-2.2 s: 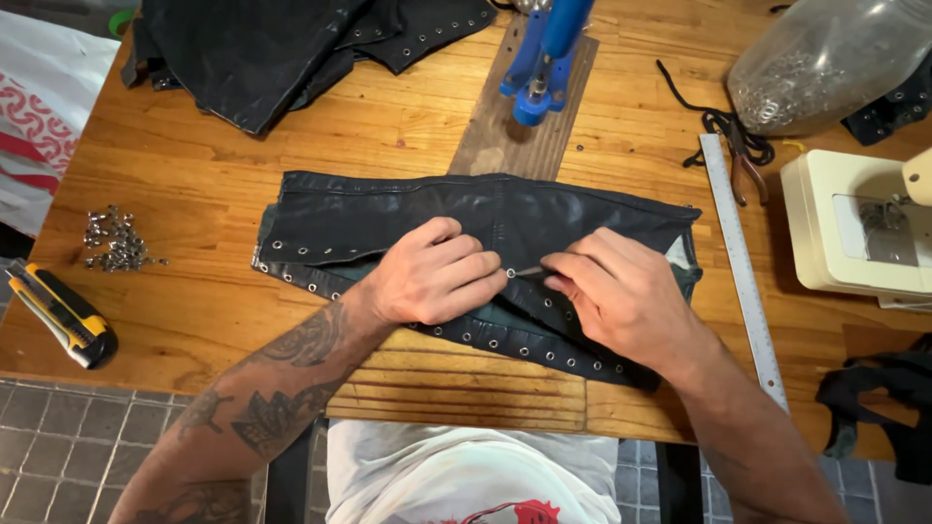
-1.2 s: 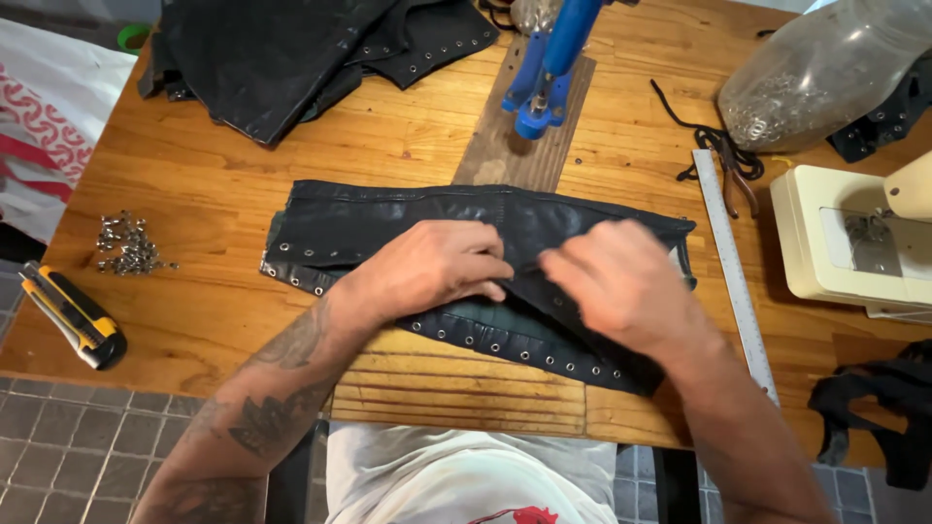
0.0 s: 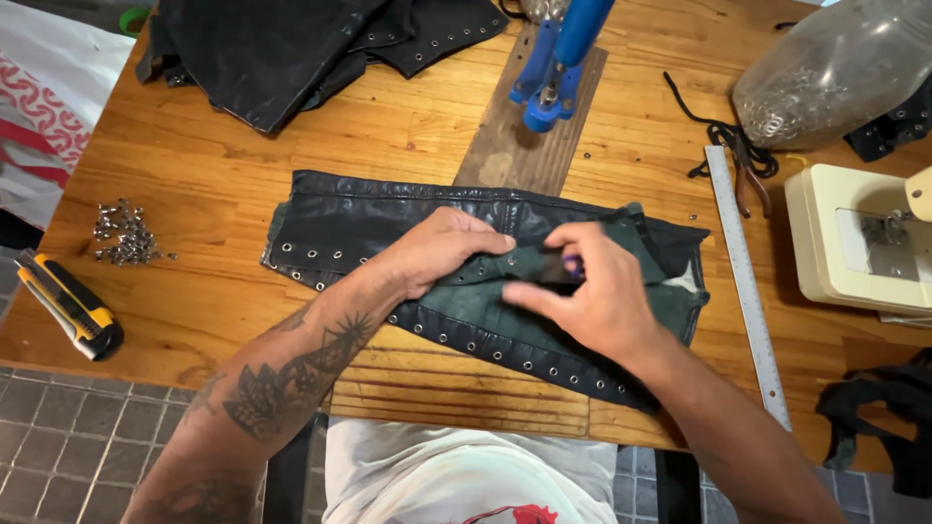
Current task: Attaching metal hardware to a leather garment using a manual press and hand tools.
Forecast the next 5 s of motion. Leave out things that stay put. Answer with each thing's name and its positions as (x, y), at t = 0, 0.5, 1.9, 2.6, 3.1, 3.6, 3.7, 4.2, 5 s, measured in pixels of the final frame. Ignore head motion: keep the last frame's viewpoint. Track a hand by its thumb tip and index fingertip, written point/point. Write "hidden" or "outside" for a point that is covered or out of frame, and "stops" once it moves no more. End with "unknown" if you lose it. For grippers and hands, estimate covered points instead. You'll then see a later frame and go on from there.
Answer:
black leather garment panel with eyelets and green lining: (492, 284) (491, 281) (485, 281) (461, 273) (457, 279) stops
purple-handled thread snips: (568, 268) (539, 266) (648, 232) (557, 408) (633, 344) (665, 169) (666, 168) (672, 179) (693, 183)
left hand: (504, 248)/(504, 255) (504, 235)/(506, 244) (509, 277)/(507, 254) (469, 320)/(460, 315) (467, 326)/(460, 330) (141, 259)/(124, 239) (98, 272)/(94, 244) (174, 260)/(170, 252) (540, 320)/(542, 315)
right hand: (515, 277)/(545, 242) (533, 279)/(544, 255) (615, 213)/(652, 224) (545, 373)/(566, 374) (588, 320)/(624, 340) (664, 173)/(669, 156) (665, 173)/(669, 154) (672, 184)/(677, 166) (549, 319)/(544, 312)

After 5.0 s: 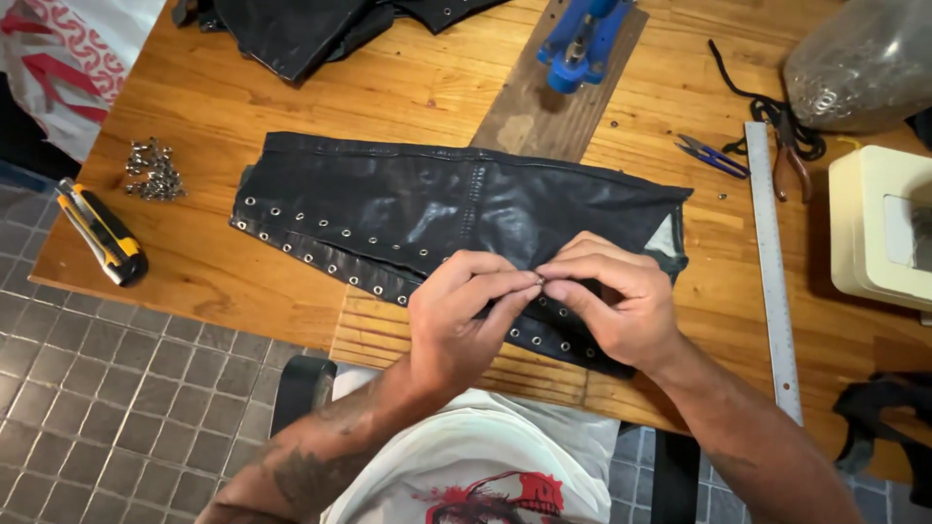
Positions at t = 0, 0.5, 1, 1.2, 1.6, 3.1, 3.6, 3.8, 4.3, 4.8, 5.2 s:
black leather garment panel with eyelets and green lining: (469, 245) (473, 246) (472, 247) (474, 245) (471, 246) (469, 243) (474, 255) (474, 254) (477, 258) (506, 181) (504, 183)
small metal eyelet: (540, 279) (521, 283) (507, 277) (509, 275) (506, 276) (508, 261) hidden hidden hidden hidden hidden
left hand: (535, 282)/(536, 276) (508, 307)/(497, 271) (491, 288)/(485, 291) (487, 287)/(482, 291) (499, 283)/(485, 286) (511, 272)/(506, 252) (519, 225)/(519, 217) (524, 224)/(526, 222) (536, 218)/(538, 213) (581, 63)/(555, 72) (576, 54)/(542, 47)
right hand: (544, 282)/(540, 274) (524, 277)/(528, 273) (512, 280)/(514, 278) (513, 279)/(511, 277) (512, 278)/(512, 276) (521, 271)/(515, 260) (544, 218)/(535, 211) (545, 218)/(537, 215) (553, 213)/(543, 208) (589, 49)/(592, 66) (581, 47)/(581, 39)

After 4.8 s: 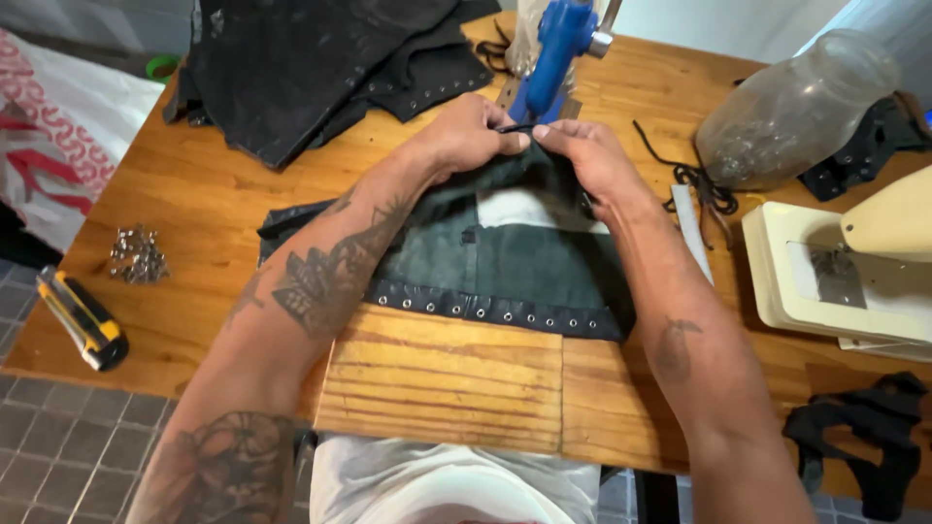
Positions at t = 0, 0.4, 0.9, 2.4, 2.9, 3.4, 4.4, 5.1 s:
metal lever of the blue hand press: (610, 15) (610, 15) (610, 15) hidden hidden outside outside (590, 4)
left hand: (528, 142)/(508, 150) (524, 135)/(495, 130) (523, 138)/(501, 139) (530, 142)/(523, 118) (530, 143)/(521, 119) (529, 143)/(521, 121) (533, 151)/(528, 122) (487, 217)/(475, 222)
right hand: (533, 132)/(537, 145) (527, 130)/(526, 124) (535, 130)/(529, 128) unknown

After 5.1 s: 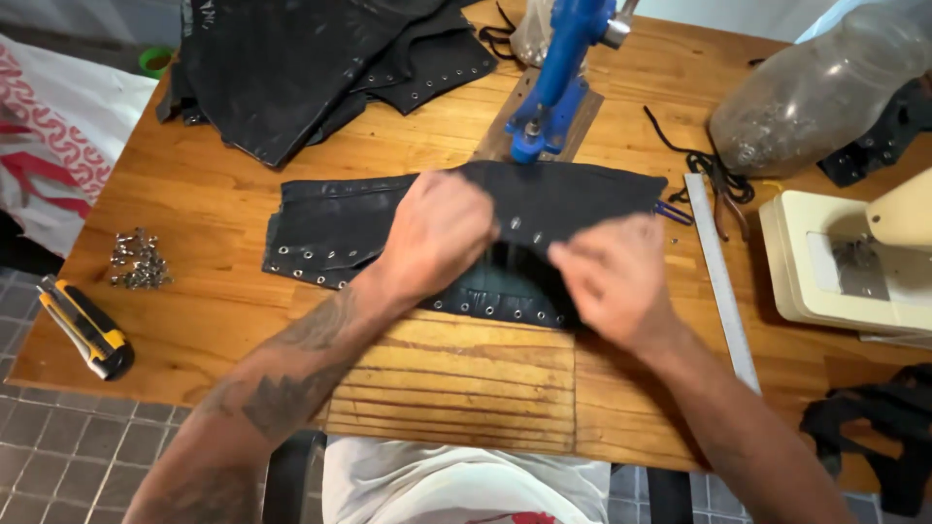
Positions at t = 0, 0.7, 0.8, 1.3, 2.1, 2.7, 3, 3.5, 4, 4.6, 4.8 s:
black leather garment panel with eyelets and green lining: (473, 245) (476, 258) (475, 263) (466, 265) (466, 265) (466, 265) (466, 265) (466, 265) (465, 263) (468, 263) (475, 260)
purple-handled thread snips: (671, 213) (671, 213) (671, 213) (647, 197) (589, 228) (556, 242) (555, 241) (556, 234) (541, 256) (565, 242) (591, 233)
left hand: (501, 221)/(489, 227) (499, 295)/(489, 292) (503, 296)/(498, 290) (498, 288)/(490, 288) (489, 288)/(492, 282) (491, 288)/(500, 279) (492, 288)/(498, 279) (492, 285)/(498, 278) (496, 297)/(492, 290) (499, 297)/(501, 283) (510, 293)/(512, 275)
right hand: (560, 264)/(549, 258) (515, 308)/(510, 278) (548, 276)/(549, 262) (681, 224)/(659, 189) (581, 249)/(581, 225) (544, 265)/(537, 258) (538, 261)/(535, 264) (536, 250)/(531, 254) (524, 274)/(520, 274) (542, 256)/(537, 260) (571, 234)/(560, 249)

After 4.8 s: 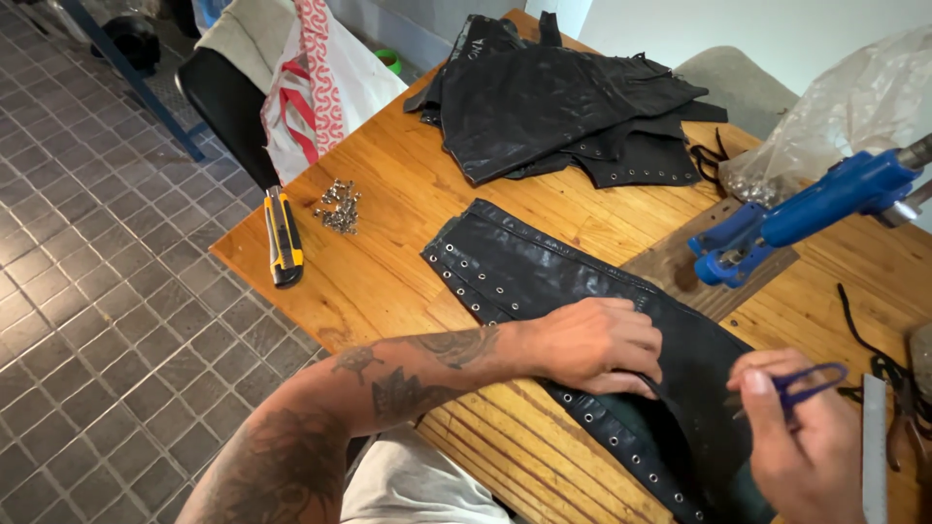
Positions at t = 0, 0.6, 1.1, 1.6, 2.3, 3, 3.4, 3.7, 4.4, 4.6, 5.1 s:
black leather garment panel with eyelets and green lining: (623, 346) (612, 362) (606, 358) (606, 354) (601, 351) (600, 352) (598, 351) (600, 350) (603, 349) (608, 349) (620, 345)
purple-handled thread snips: (794, 386) (702, 361) (675, 392) (803, 424) (714, 399) (712, 394) (713, 393) (726, 445) (680, 410) (679, 412) (648, 414)
left hand: (652, 396)/(656, 379) (636, 346)/(629, 356) (643, 351)/(634, 364) (642, 352)/(631, 361) (642, 352)/(631, 363) (638, 352)/(629, 364) (640, 348)/(632, 361) (638, 347)/(630, 359) (642, 354)/(634, 366) (640, 356)/(634, 364) (652, 364)/(620, 375)
right hand: (752, 374)/(725, 381) (687, 361)/(679, 362) (644, 365)/(649, 362) (736, 384)/(715, 370) (671, 374)/(682, 377) (669, 372)/(679, 377) (674, 368)/(684, 375) (690, 385)/(688, 369) (658, 373)/(654, 361) (655, 373)/(652, 369) (648, 381)/(654, 386)

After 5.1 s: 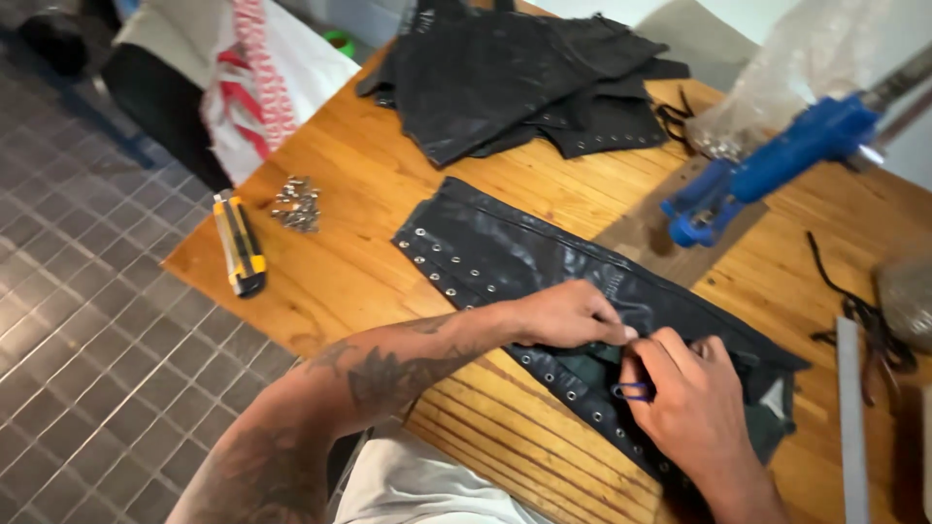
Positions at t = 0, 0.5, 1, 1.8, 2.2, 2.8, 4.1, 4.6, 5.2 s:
black leather garment panel with eyelets and green lining: (600, 320) (600, 323) (595, 335) (602, 321) (597, 320) (590, 322) (586, 328) (590, 335) (620, 340)
purple-handled thread snips: (632, 390) (623, 389) (734, 386) (650, 369) (651, 366) (648, 354) (731, 378) (801, 369) (689, 458)
left hand: (633, 336)/(602, 350) (634, 328)/(608, 346) (622, 304)/(618, 319) (627, 296)/(622, 315) (630, 297)/(616, 317) (622, 307)/(616, 320) (621, 314)/(617, 325) (634, 340)/(639, 319) (678, 372)/(694, 378)
right hand: (630, 354)/(636, 359) (630, 344)/(634, 360) (693, 362)/(684, 346) (633, 368)/(659, 346) (636, 364)/(654, 349) (637, 350)/(650, 341) (695, 344)/(731, 333) (738, 337)/(783, 387) (718, 391)/(705, 416)

